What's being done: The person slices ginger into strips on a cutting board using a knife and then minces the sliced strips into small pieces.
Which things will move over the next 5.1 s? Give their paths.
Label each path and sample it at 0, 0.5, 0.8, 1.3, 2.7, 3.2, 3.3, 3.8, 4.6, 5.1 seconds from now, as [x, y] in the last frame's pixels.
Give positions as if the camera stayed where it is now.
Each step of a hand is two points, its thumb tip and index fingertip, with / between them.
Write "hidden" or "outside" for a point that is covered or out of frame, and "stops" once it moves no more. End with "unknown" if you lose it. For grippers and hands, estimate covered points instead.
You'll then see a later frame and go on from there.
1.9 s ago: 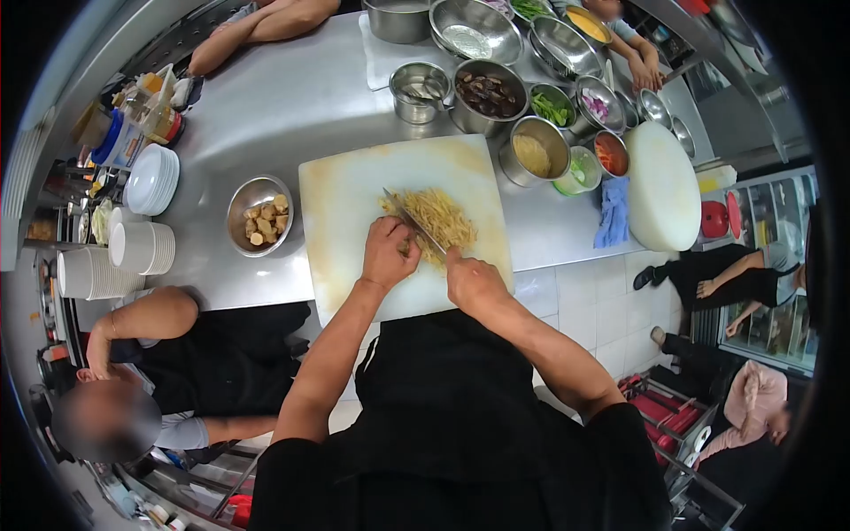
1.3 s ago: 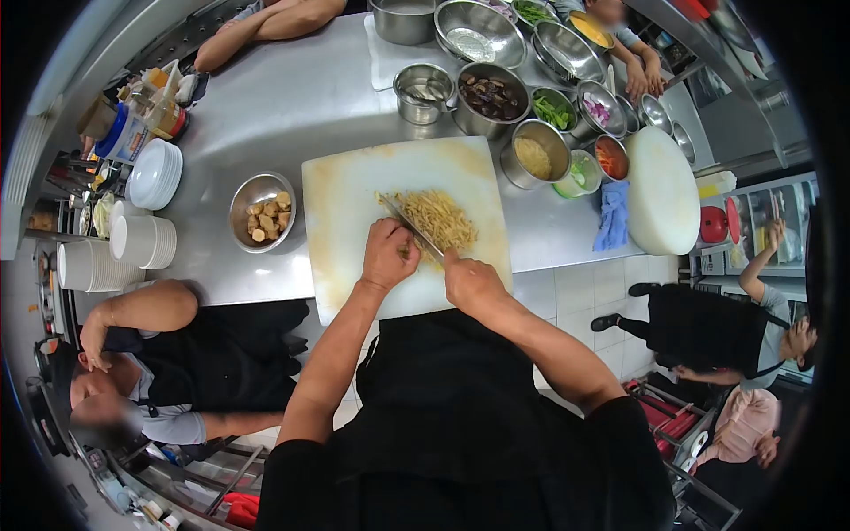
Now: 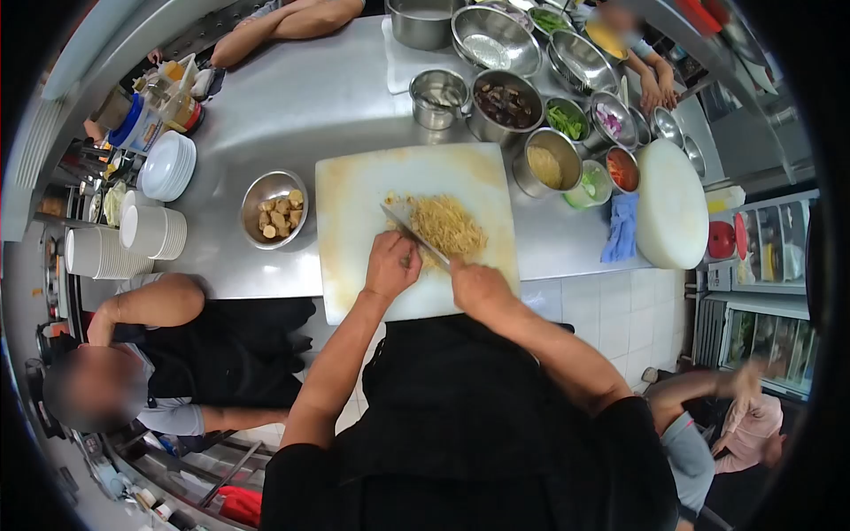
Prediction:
large steel chef's knife: [424, 242] [423, 245] [423, 251] [424, 253] [419, 259] [421, 264] [419, 261] [418, 268] [412, 269] [409, 271]
left hand: [412, 245]/[412, 242] [412, 259]/[411, 250] [411, 260]/[413, 252] [410, 259]/[411, 251] [404, 262]/[405, 260] [403, 263]/[403, 261] [402, 263]/[402, 260] [398, 267]/[400, 265] [396, 273]/[396, 270] [392, 273]/[396, 271]
right hand: [464, 276]/[461, 265] [462, 277]/[461, 266] [466, 285]/[462, 275] [467, 286]/[463, 274] [463, 292]/[459, 280] [464, 291]/[461, 282] [462, 288]/[459, 280] [462, 295]/[459, 285] [445, 290]/[449, 282] [449, 298]/[447, 285]

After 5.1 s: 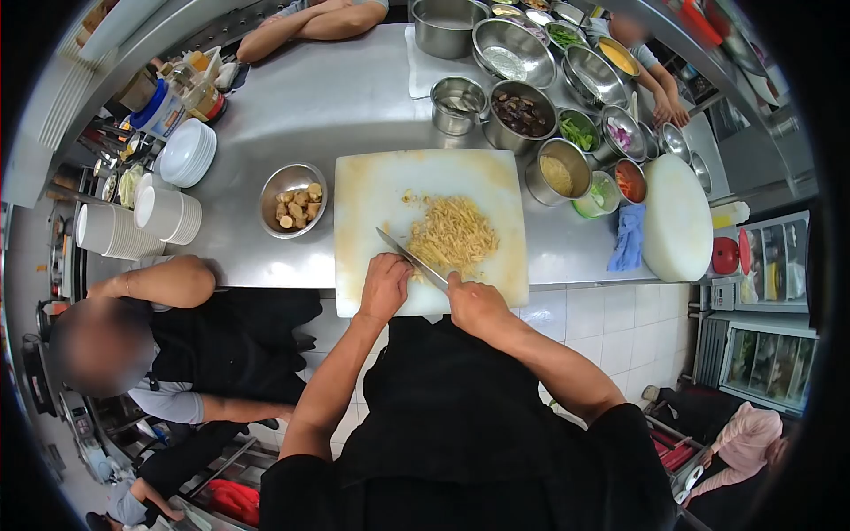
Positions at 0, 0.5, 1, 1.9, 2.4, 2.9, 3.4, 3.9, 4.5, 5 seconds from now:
large steel chef's knife: [422, 267] [421, 275] [508, 217] [533, 261] [474, 224] [477, 200] [527, 221] [504, 218] [497, 217] [490, 220]
pile of cut ginger: [452, 235] [451, 236] [458, 238] [452, 232] [460, 239] [456, 231] [463, 230] [447, 229] [434, 229] [434, 233]
left hand: [405, 268]/[409, 266] [401, 276]/[402, 273] [448, 214]/[439, 183] [444, 284]/[449, 209] [472, 263]/[469, 224] [487, 262]/[454, 211] [475, 269]/[474, 208] [476, 229]/[486, 208] [475, 227]/[479, 222] [472, 225]/[476, 217]
right hand: [460, 295]/[459, 282] [457, 300]/[460, 290] [527, 249]/[533, 243] [565, 291]/[572, 285] [507, 249]/[504, 244] [514, 220]/[515, 216] [540, 245]/[543, 254] [524, 252]/[524, 247] [512, 250]/[517, 242] [505, 255]/[509, 247]

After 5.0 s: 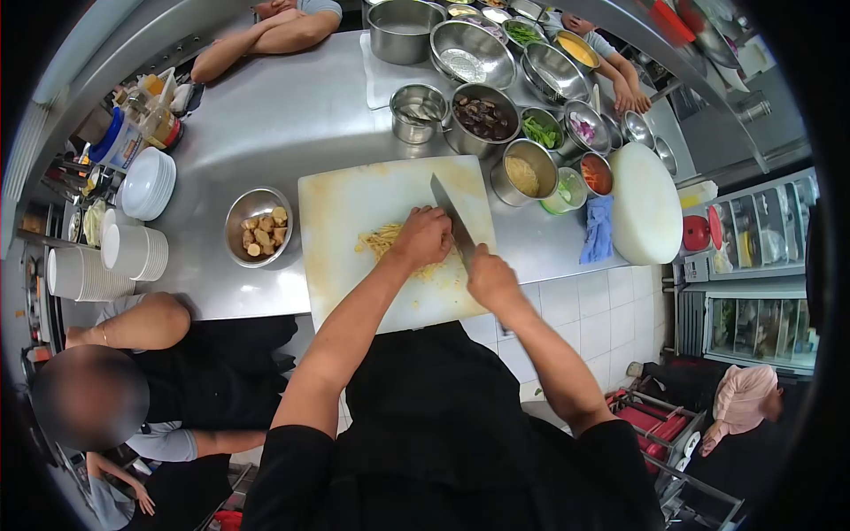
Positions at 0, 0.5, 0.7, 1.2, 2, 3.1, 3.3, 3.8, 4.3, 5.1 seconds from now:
large steel chef's knife: [460, 230] [465, 231] [457, 228] [461, 232] [449, 238] [453, 242] [446, 236] [445, 240] [436, 236] [436, 237]
left hand: [442, 235]/[445, 227] [444, 235]/[447, 229] [439, 234]/[443, 227] [438, 236]/[442, 225] [438, 241]/[439, 230] [427, 237]/[430, 230] [427, 238]/[430, 232] [421, 239]/[426, 231] [418, 241]/[421, 234] [422, 259]/[414, 218]
right hand: [478, 263]/[481, 254] [489, 262]/[490, 251] [478, 264]/[480, 255] [487, 269]/[487, 256] [453, 259]/[449, 251] [480, 278]/[478, 268] [474, 268]/[472, 259] [470, 274]/[468, 265] [465, 270]/[463, 260] [457, 263]/[463, 255]

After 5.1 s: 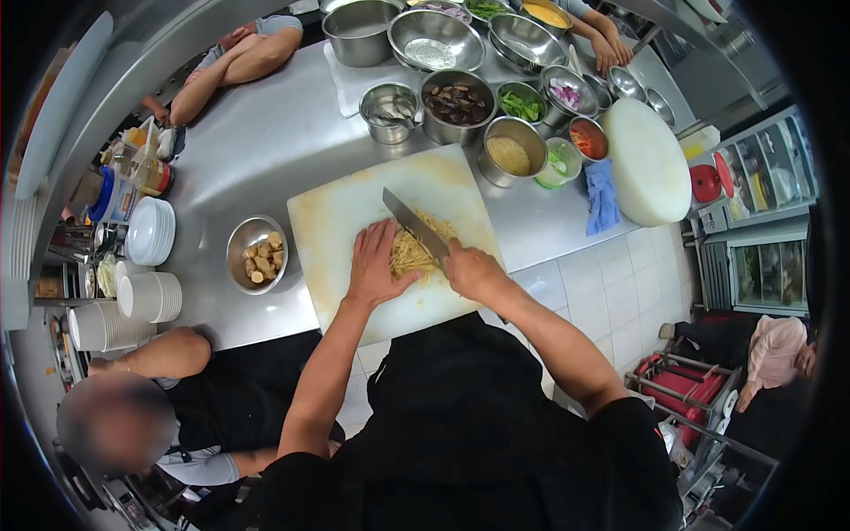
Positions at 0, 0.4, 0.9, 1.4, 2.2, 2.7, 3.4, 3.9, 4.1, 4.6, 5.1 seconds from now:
large steel chef's knife: [426, 235] [426, 234] [422, 242] [414, 244] [407, 240] [409, 243] [404, 245] [403, 250] [397, 250] [408, 255] [469, 221]
left hand: [416, 259]/[400, 221] [414, 261]/[393, 227] [405, 246]/[407, 242] [402, 249]/[401, 245] [401, 251]/[399, 247] [395, 254]/[395, 250] [395, 256]/[393, 253] [390, 260]/[387, 252] [392, 261]/[389, 252] [399, 269]/[392, 250] [419, 276]/[398, 242]
right hand: [452, 258]/[458, 248] [450, 257]/[455, 246] [464, 266]/[461, 258] [452, 274]/[447, 261] [443, 270]/[439, 259] [434, 263]/[440, 255] [434, 267]/[436, 259] [446, 277]/[442, 267] [438, 280]/[435, 270] [438, 274]/[440, 263] [492, 236]/[498, 227]

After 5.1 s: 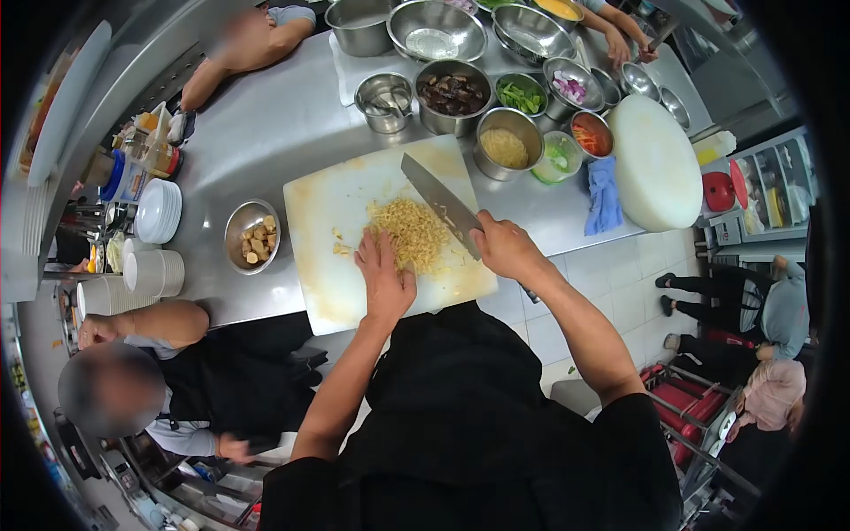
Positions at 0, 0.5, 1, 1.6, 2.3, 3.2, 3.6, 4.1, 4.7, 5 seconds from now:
large steel chef's knife: [453, 212] [457, 210] [427, 229] [414, 260] [410, 266] [419, 222] [404, 256] stops
pile of cut ginger: [410, 234] [407, 228] [384, 233] [371, 233] [389, 227] [402, 246] [404, 243] [400, 243] stops
left hand: [404, 265]/[383, 230] [416, 267]/[419, 256] [426, 280]/[403, 241] [416, 277]/[401, 237] [445, 297]/[447, 231] [407, 278]/[383, 230] [385, 258]/[380, 244] [384, 256]/[381, 248] stops
right hand: [476, 230]/[484, 220] [480, 227]/[485, 222] [445, 242]/[446, 245] [430, 283]/[433, 283] [447, 275]/[446, 267] [461, 233]/[459, 230] [452, 281]/[451, 275] [441, 282]/[440, 274] stops

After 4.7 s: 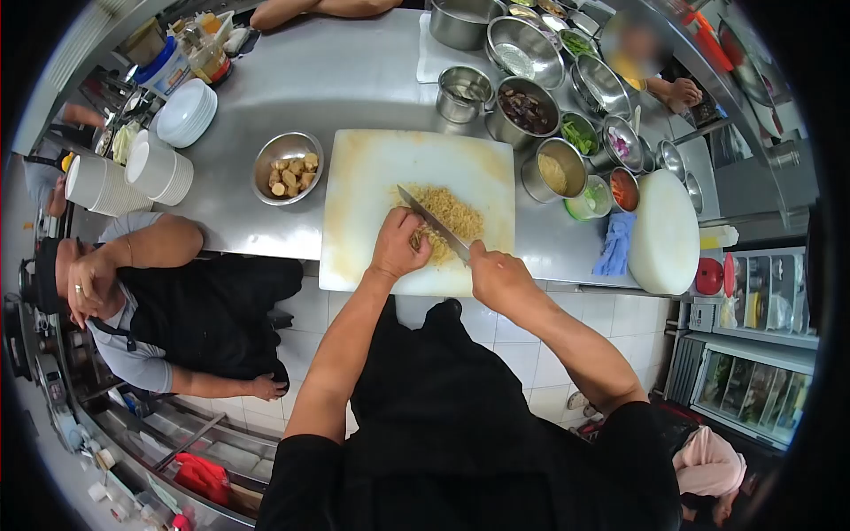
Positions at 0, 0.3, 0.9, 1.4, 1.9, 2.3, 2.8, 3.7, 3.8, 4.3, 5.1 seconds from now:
large steel chef's knife: [444, 232] [446, 236] [444, 238] [439, 240] [433, 246] [431, 243] [432, 253] [418, 257] [413, 253] [404, 261] [490, 222]
left hand: [423, 229]/[422, 223] [423, 231]/[423, 224] [420, 234]/[419, 230] [418, 239]/[418, 234] [416, 243]/[416, 236] [415, 248]/[416, 241] [411, 247]/[411, 242] [398, 254]/[396, 247] [397, 253]/[396, 247] [386, 261]/[386, 255] [445, 210]/[442, 185]
right hand: [481, 270]/[481, 260] [482, 271]/[482, 260] [478, 273]/[477, 261] [473, 274]/[473, 263] [469, 278]/[468, 268] [466, 273]/[464, 264] [468, 287]/[467, 280] [453, 286]/[452, 279] [451, 279]/[450, 271] [446, 293]/[445, 282] [498, 267]/[500, 259]

